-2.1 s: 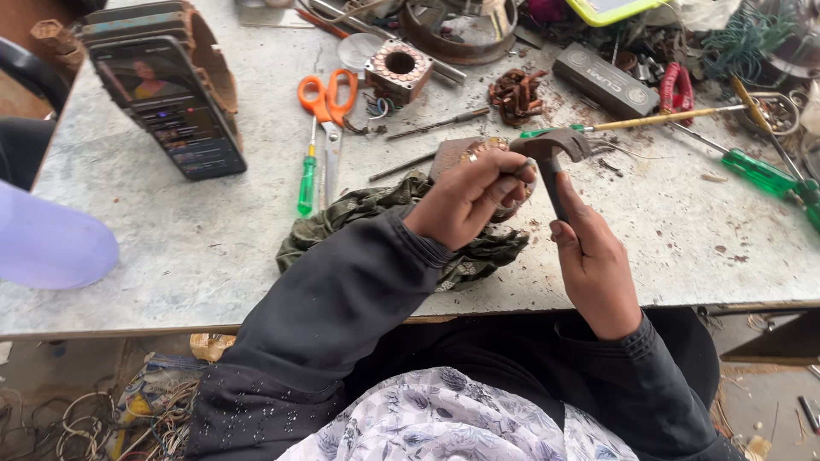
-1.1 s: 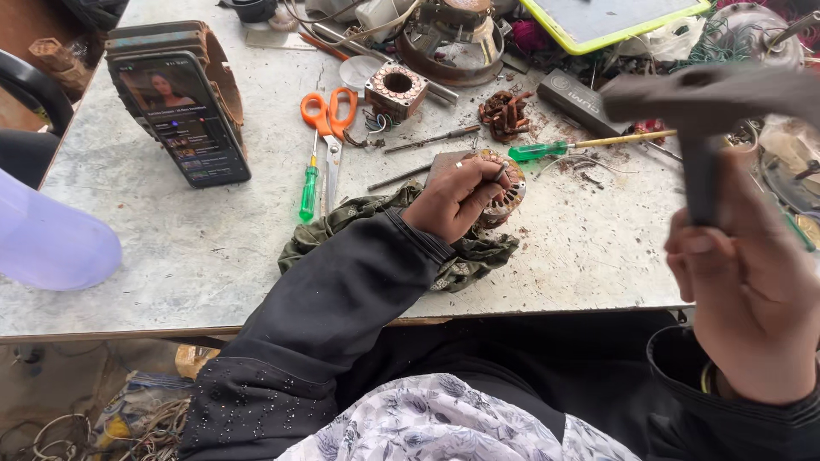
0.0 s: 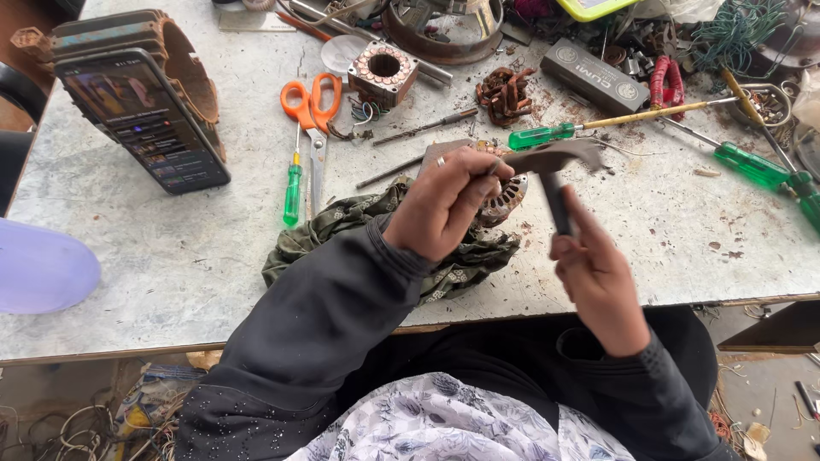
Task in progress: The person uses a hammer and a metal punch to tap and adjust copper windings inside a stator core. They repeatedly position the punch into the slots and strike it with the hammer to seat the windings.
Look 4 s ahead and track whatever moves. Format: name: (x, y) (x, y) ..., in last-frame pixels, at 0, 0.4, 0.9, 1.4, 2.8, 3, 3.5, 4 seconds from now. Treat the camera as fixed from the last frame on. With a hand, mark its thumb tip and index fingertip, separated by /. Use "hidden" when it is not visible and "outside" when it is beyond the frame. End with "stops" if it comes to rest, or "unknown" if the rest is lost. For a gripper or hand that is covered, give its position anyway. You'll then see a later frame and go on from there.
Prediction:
claw hammer: (556, 202) (580, 202) (593, 222) (594, 217) (819, 152) (639, 152) outside (591, 164)
metal punch: (489, 174) (493, 165) (492, 165) (502, 167) (503, 166) stops
round stator core with copper windings: (493, 187) (496, 163) (488, 142) (487, 145) (485, 186) (483, 189) (488, 185) (492, 187)
right hand: (564, 251)/(569, 192) (583, 240)/(592, 193) (605, 264)/(606, 214) (605, 256)/(606, 207) (661, 249)/(655, 170) (671, 248)/(664, 171) (681, 241)/(679, 150) (634, 245)/(619, 160)

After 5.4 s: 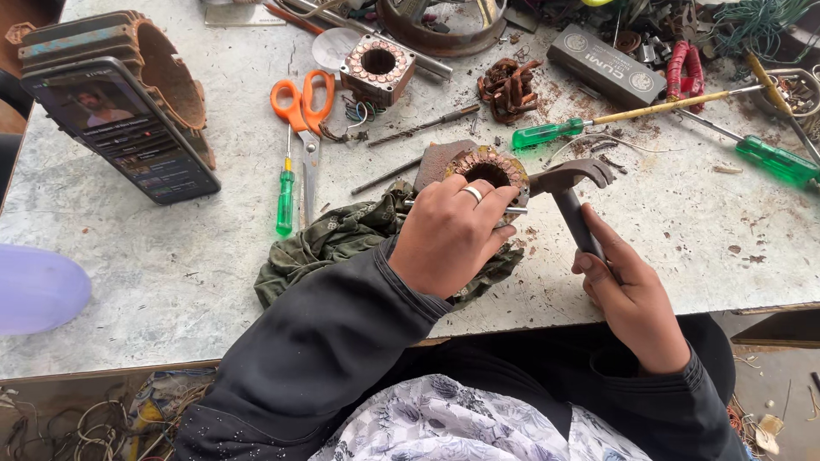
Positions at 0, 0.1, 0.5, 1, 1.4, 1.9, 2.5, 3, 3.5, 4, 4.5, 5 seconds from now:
claw hammer: (577, 224) (576, 222) (578, 225) (577, 233) (576, 233) (589, 226) (577, 231) (561, 214) (556, 208) (567, 214) (560, 219) (558, 219)
metal punch: (487, 209) (493, 211) (455, 217) (461, 231) (456, 230) (457, 214) (453, 203) (428, 145) (450, 203) (453, 205) (465, 203) (465, 183)
round stator core with copper windings: (487, 183) (486, 183) (481, 191) (489, 193) (492, 186) (495, 165) (493, 184) (490, 180) (490, 190) (482, 192) (479, 188) (471, 196)
left hand: (513, 236)/(517, 189) (509, 237)/(523, 187) (465, 245)/(499, 198) (461, 246)/(492, 215) (458, 236)/(492, 206) (487, 216)/(496, 177) (481, 203)/(491, 152) (460, 146)/(483, 145) (488, 236)/(471, 197) (502, 233)/(482, 192) (501, 242)/(484, 188) (432, 181)/(443, 176)
right hand: (585, 264)/(588, 213) (587, 264)/(590, 214) (589, 265)/(590, 216) (588, 274)/(587, 225) (586, 276)/(585, 225) (602, 270)/(603, 216) (588, 274)/(588, 224) (569, 263)/(573, 205) (563, 254)/(562, 201) (571, 261)/(577, 210) (567, 266)/(569, 216) (565, 266)/(566, 215)

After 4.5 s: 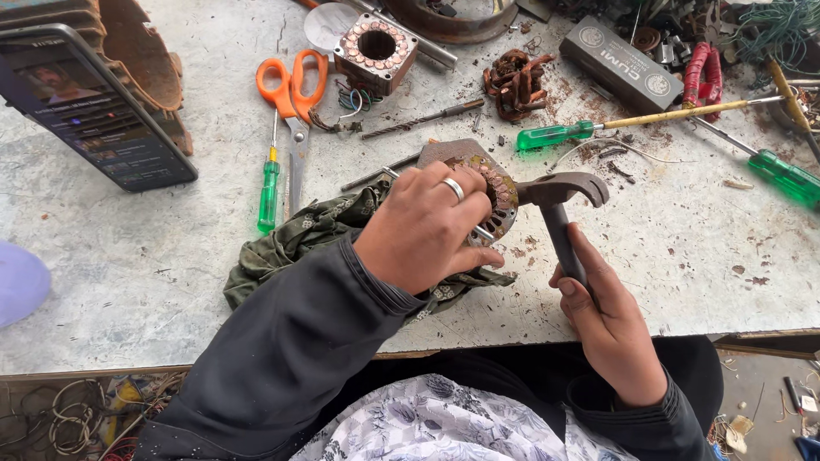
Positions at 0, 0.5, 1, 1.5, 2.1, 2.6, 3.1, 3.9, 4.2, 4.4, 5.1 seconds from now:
claw hammer: (561, 237) (559, 237) (559, 233) (557, 236) (556, 236) (553, 234) (554, 235) (638, 268) (628, 276) (682, 300) (587, 263)
metal punch: (461, 219) (463, 199) (464, 177) (476, 197) (478, 191) (492, 194) (504, 198) (513, 213) (514, 214) (515, 212) (526, 215)
left hand: (497, 264)/(483, 204) (424, 206)/(436, 203) (469, 194)/(505, 144) (484, 216)/(500, 144) (492, 205)/(491, 184) (500, 209)/(514, 186) (503, 216)/(522, 196) (510, 235)/(526, 215) (508, 236)/(527, 218) (510, 235)/(525, 216) (509, 234)/(527, 206)
right hand: (565, 288)/(572, 234) (564, 288)/(568, 232) (565, 287)/(569, 228) (562, 288)/(564, 232) (562, 288)/(564, 232) (560, 290)/(562, 233) (562, 291)/(562, 233) (658, 343)/(669, 265) (632, 328)/(656, 254) (668, 347)/(702, 277) (598, 310)/(613, 246)

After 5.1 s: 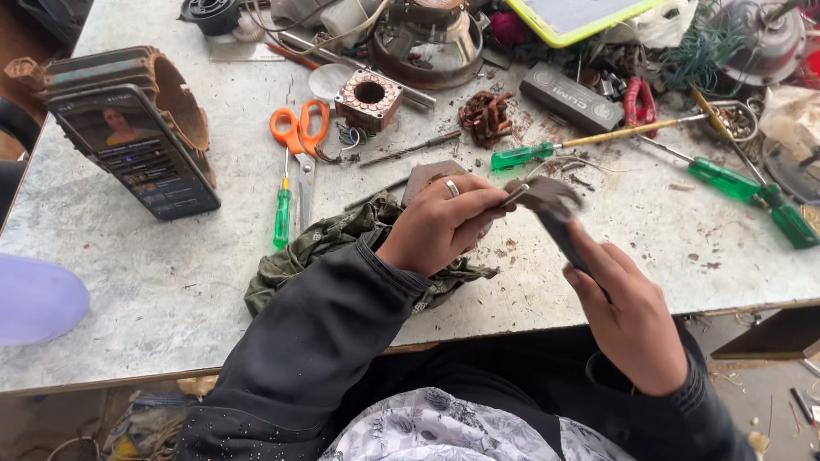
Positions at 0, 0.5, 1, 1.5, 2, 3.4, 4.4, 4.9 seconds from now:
claw hammer: (561, 236) (574, 221) (574, 215) (579, 217) (581, 218) (587, 217) (592, 222) outside
metal punch: (509, 199) (461, 162) (466, 177) (479, 185) (455, 155) (509, 204) (493, 214) (500, 214)
left hand: (497, 216)/(508, 191) (470, 182)/(475, 171) (472, 187)/(490, 172) (481, 195)/(493, 180) (473, 175)/(464, 168) (510, 223)/(512, 197) (497, 234)/(504, 213) (497, 238)/(503, 219)
right hand: (575, 273)/(578, 218) (589, 255)/(583, 217) (596, 245)/(588, 215) (593, 242)/(599, 211) (595, 240)/(599, 208) (595, 235)/(602, 201) (618, 285)/(613, 222) (743, 328)/(751, 287)

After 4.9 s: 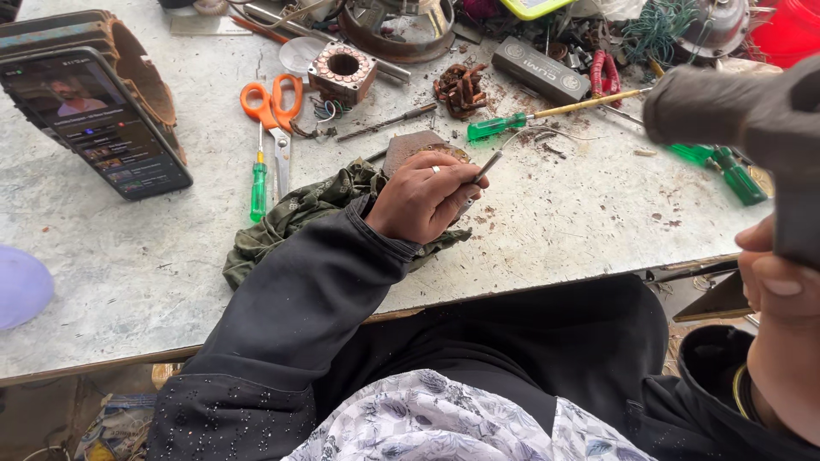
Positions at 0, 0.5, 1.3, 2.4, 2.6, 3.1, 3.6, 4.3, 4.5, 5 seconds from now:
claw hammer: (797, 205) (714, 206) (771, 216) (630, 171) (805, 173) (631, 139) (533, 172) (631, 147) (550, 181) (562, 190)
metal punch: (480, 173) (477, 174) (483, 175) (482, 166) (484, 167) (479, 162) (482, 163) (478, 157) (477, 159) (484, 160)
round stator core with copper windings: (441, 179) (440, 179) (443, 174) (446, 174) (442, 172) (440, 169) (442, 169) (440, 174) (440, 171) (445, 160)
left hand: (478, 196)/(483, 177) (479, 196)/(484, 180) (477, 195)/(482, 172) (480, 188)/(481, 173) (477, 188)/(478, 171) (478, 185)/(475, 171) (474, 185)/(472, 170) (472, 182)/(475, 164) (476, 183)/(477, 164) (479, 180)/(490, 152)
right hand: (706, 260)/(713, 222) (726, 259)/(747, 202) (652, 240)/(657, 181) (637, 223)/(639, 162) (623, 231)/(629, 175) (611, 219)/(612, 171) (569, 234)/(549, 183) (642, 206)/(653, 144) (566, 214)/(555, 176) (461, 227)/(478, 156)

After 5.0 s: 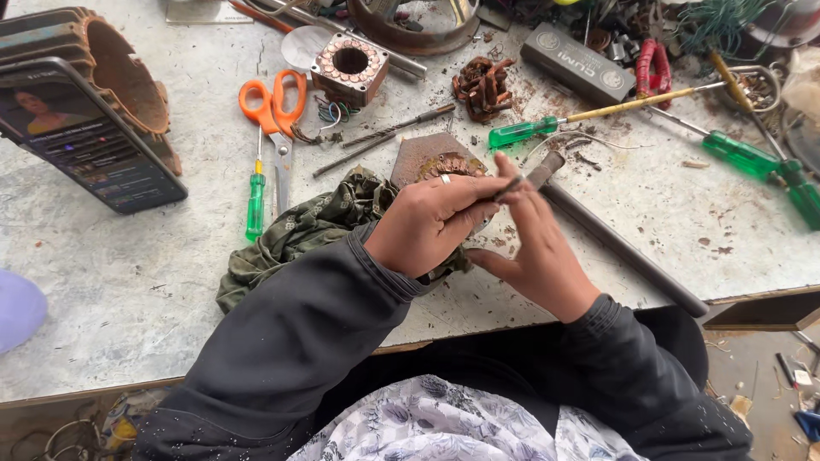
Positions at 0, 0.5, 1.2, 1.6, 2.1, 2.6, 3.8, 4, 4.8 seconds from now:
metal punch: (501, 192) (531, 248) (509, 228) (535, 271) (497, 195) (496, 212) (482, 207) (482, 202) (486, 207)
round stator core with copper windings: (455, 191) (457, 195) (454, 198) (467, 206) (454, 199) (455, 198) (452, 200) (450, 198) (446, 208)
left hand: (493, 215)/(508, 184) (511, 250)/(519, 229) (507, 236)/(510, 220) (513, 272)/(526, 249) (487, 214)/(505, 181) (492, 227)/(505, 202) (481, 223)/(493, 208) (480, 217)/(493, 200) (488, 228)/(492, 205)
right hand: (473, 259)/(494, 182) (476, 237)/(498, 170) (454, 254)/(489, 166) (464, 246)/(494, 170) (462, 248)/(487, 173) (459, 243)/(490, 167) (454, 246)/(489, 165) (455, 242)/(481, 172) (611, 233)/(623, 217)

